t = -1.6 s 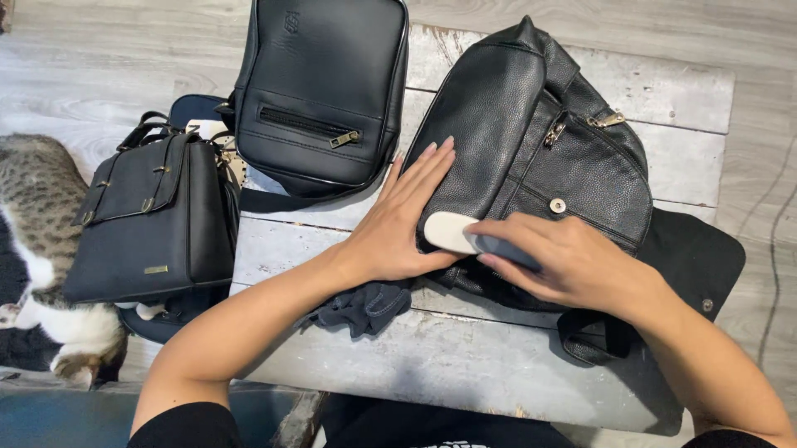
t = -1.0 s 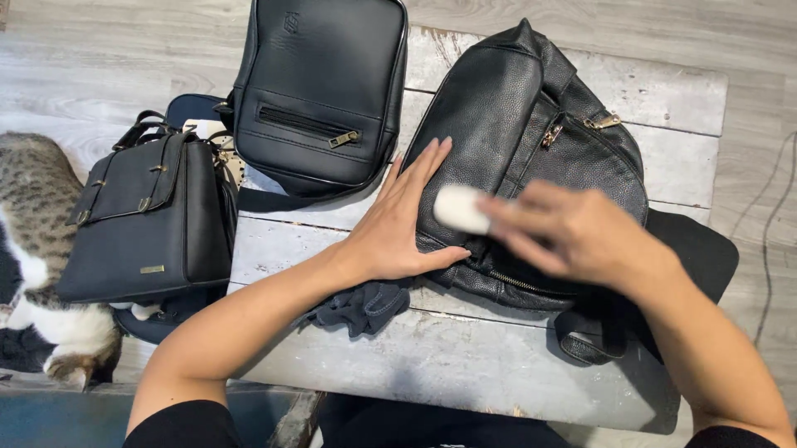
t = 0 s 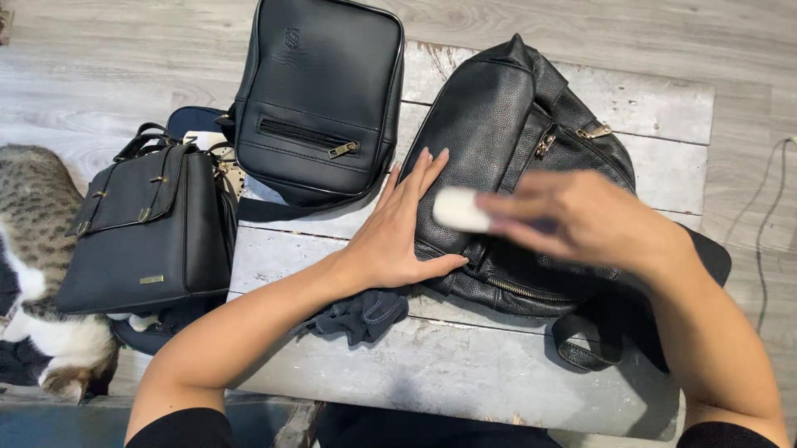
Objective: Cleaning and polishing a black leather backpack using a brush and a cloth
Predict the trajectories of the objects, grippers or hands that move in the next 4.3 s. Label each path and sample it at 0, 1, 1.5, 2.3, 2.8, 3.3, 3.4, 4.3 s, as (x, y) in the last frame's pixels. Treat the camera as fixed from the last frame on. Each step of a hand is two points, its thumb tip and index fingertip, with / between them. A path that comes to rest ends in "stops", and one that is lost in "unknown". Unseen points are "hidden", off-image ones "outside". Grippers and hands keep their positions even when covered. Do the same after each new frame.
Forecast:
white-handled brush with dark bristles: (471, 213) (448, 225) (445, 238) (466, 153) (477, 107) (465, 73) (437, 123) (400, 233)
left hand: (461, 264)/(427, 153) (462, 262)/(409, 147) (443, 258)/(416, 142) (465, 280)/(484, 254) (469, 281)/(482, 273) (468, 283)/(484, 273) (467, 281)/(483, 274) (458, 280)/(484, 273)
right hand: (503, 231)/(479, 206) (476, 250)/(451, 216) (476, 260)/(447, 228) (489, 182)/(480, 149) (483, 118)/(509, 114) (482, 70)/(492, 79) (454, 125)/(460, 125) (405, 239)/(432, 233)

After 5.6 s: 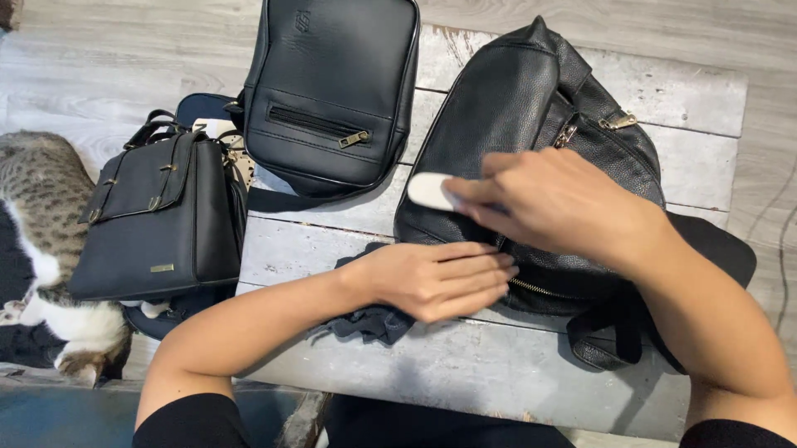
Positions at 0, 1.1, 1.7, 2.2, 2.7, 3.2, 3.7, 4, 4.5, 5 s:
white-handled brush with dark bristles: (442, 193) (459, 179) (464, 139) (473, 153) (497, 128) (508, 125) (453, 216) (463, 205) (445, 207) (450, 224)
left hand: (485, 299)/(506, 285) (479, 302)/(501, 294) (471, 253)/(501, 230) (442, 274)/(466, 210) (373, 193)/(419, 133) (396, 173)/(431, 123) (402, 172)/(440, 128) (400, 170)/(453, 137) (398, 168)/(459, 145) (400, 166)/(449, 133)
right hand: (465, 210)/(445, 183) (492, 203)/(468, 174) (477, 148)/(468, 141) (495, 168)/(479, 141) (511, 153)/(523, 129) (520, 150)/(525, 124) (484, 238)/(462, 207) (487, 233)/(476, 200) (477, 237)/(457, 197) (488, 245)/(453, 216)

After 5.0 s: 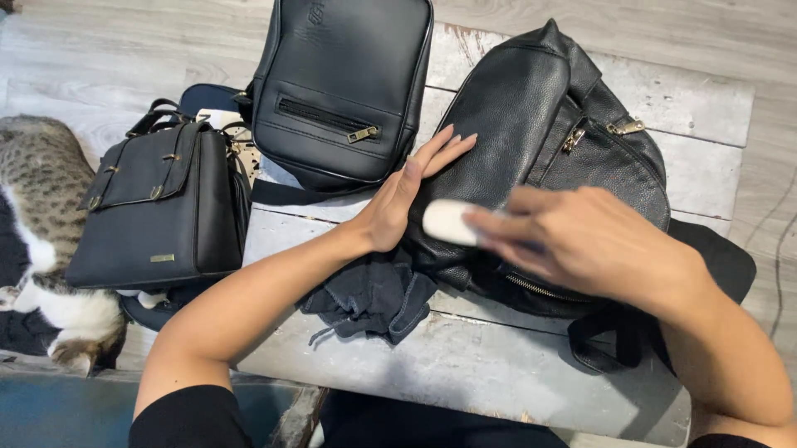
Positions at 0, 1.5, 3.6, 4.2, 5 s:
white-handled brush with dark bristles: (460, 224) (428, 228) (518, 45) (492, 83) (459, 151)
left hand: (414, 164)/(462, 133) (380, 133)/(455, 120) unknown
right hand: (497, 247)/(463, 216) (449, 260)/(431, 218) (536, 65)/(561, 74) (490, 98)/(508, 93) (457, 176)/(481, 160)

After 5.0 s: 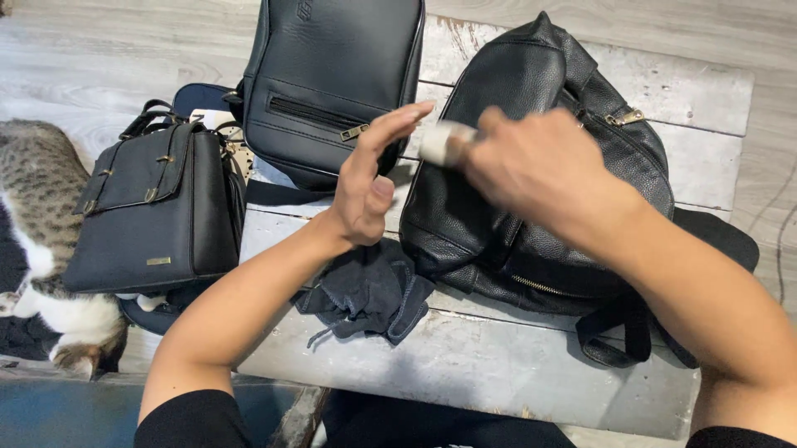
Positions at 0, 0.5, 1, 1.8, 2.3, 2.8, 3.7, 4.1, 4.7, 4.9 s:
white-handled brush with dark bristles: (452, 144) (476, 160) (474, 221) (534, 128) (634, 166) (599, 193) stops
dark gray cloth: (366, 292) (366, 292) (366, 292) (366, 292) (366, 292) (406, 306) (552, 255) (554, 253) (529, 88) (529, 90)
left hand: (386, 180)/(412, 118) (431, 177)/(438, 112) (431, 180)/(447, 116) (428, 186)/(446, 114) (422, 288)/(378, 238) (386, 328)/(387, 305) (456, 293)/(495, 281) (464, 266)/(476, 254) (482, 269)/(500, 258) (470, 264)/(440, 254)
right hand: (451, 169)/(476, 153) (506, 177)/(495, 154) (518, 235)/(479, 204) (556, 157)/(543, 125) (629, 177)/(647, 141) (562, 273)/(579, 221) (532, 252)/(520, 210) (512, 262)/(520, 206) (504, 120)/(524, 86) (503, 108)/(516, 56)

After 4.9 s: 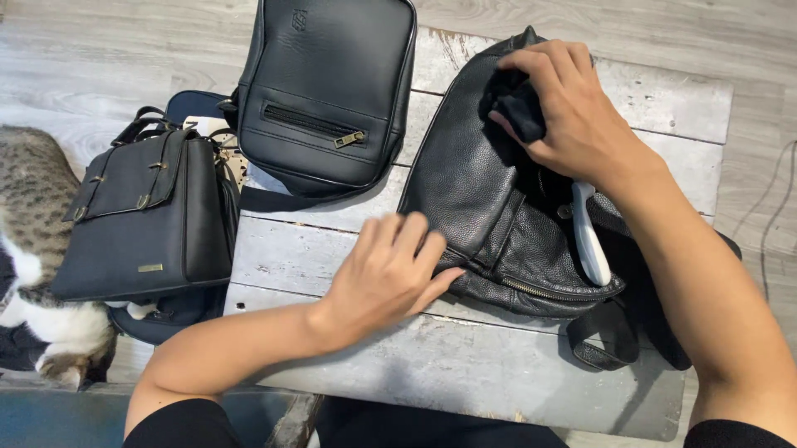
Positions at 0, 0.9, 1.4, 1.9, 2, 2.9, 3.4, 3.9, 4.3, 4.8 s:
dark gray cloth: (517, 101) (513, 94) (444, 239) (468, 103) (434, 161) (430, 171) (412, 236) (456, 258) (413, 240) (530, 91)
left hand: (462, 269)/(433, 259) (422, 267)/(427, 287) (437, 272)/(409, 289) (438, 271)/(409, 291) (437, 272)/(409, 292) (438, 271)/(410, 291) (437, 271)/(412, 292) (406, 282)/(410, 294) (442, 275)/(413, 295) (440, 273)/(413, 293)
right hand: (493, 117)/(505, 68) (511, 104)/(506, 60) (425, 251)/(415, 220) (485, 130)/(462, 79) (459, 179)/(433, 139) (444, 181)/(424, 147) (413, 239)/(390, 228) (494, 269)/(432, 260) (432, 236)/(396, 225) (517, 103)/(514, 67)

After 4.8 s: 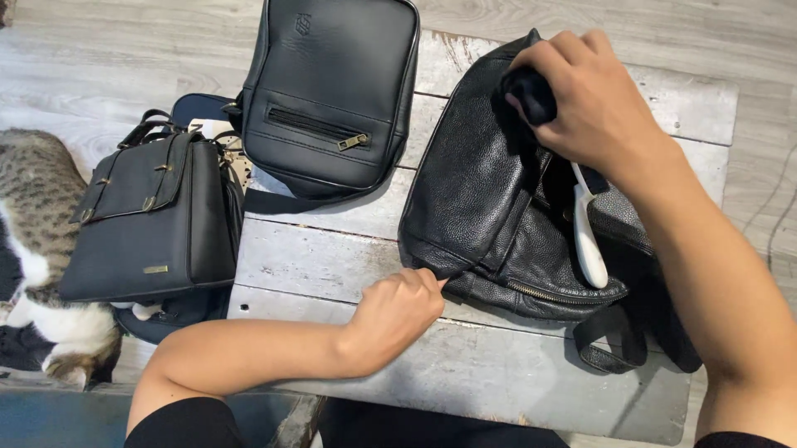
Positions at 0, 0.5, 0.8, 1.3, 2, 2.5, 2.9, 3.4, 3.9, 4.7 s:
white-handled brush with dark bristles: (583, 203) (583, 203) (583, 203) (583, 203) (583, 203) (583, 203) (583, 203) (583, 203) (583, 203) (601, 208)
dark gray cloth: (529, 95) (484, 55) (508, 52) (509, 189) (492, 152) (476, 149) (440, 169) (485, 262) (679, 93) (699, 106)
left hand: (442, 276)/(415, 295) (443, 276)/(414, 296) (443, 276)/(415, 293) (442, 276)/(413, 296) (441, 276)/(414, 295) (442, 276)/(414, 294) (440, 277)/(414, 295) (410, 286)/(412, 301) (449, 280)/(415, 293) (490, 283)/(499, 193)
right hand: (517, 106)/(514, 70) (482, 62)/(485, 26) (504, 63)/(502, 28) (513, 205)/(499, 160) (508, 172)/(495, 112) (510, 156)/(465, 114) (456, 180)/(434, 152) (463, 275)/(445, 248) (661, 87)/(689, 62) (568, 226)/(616, 169)

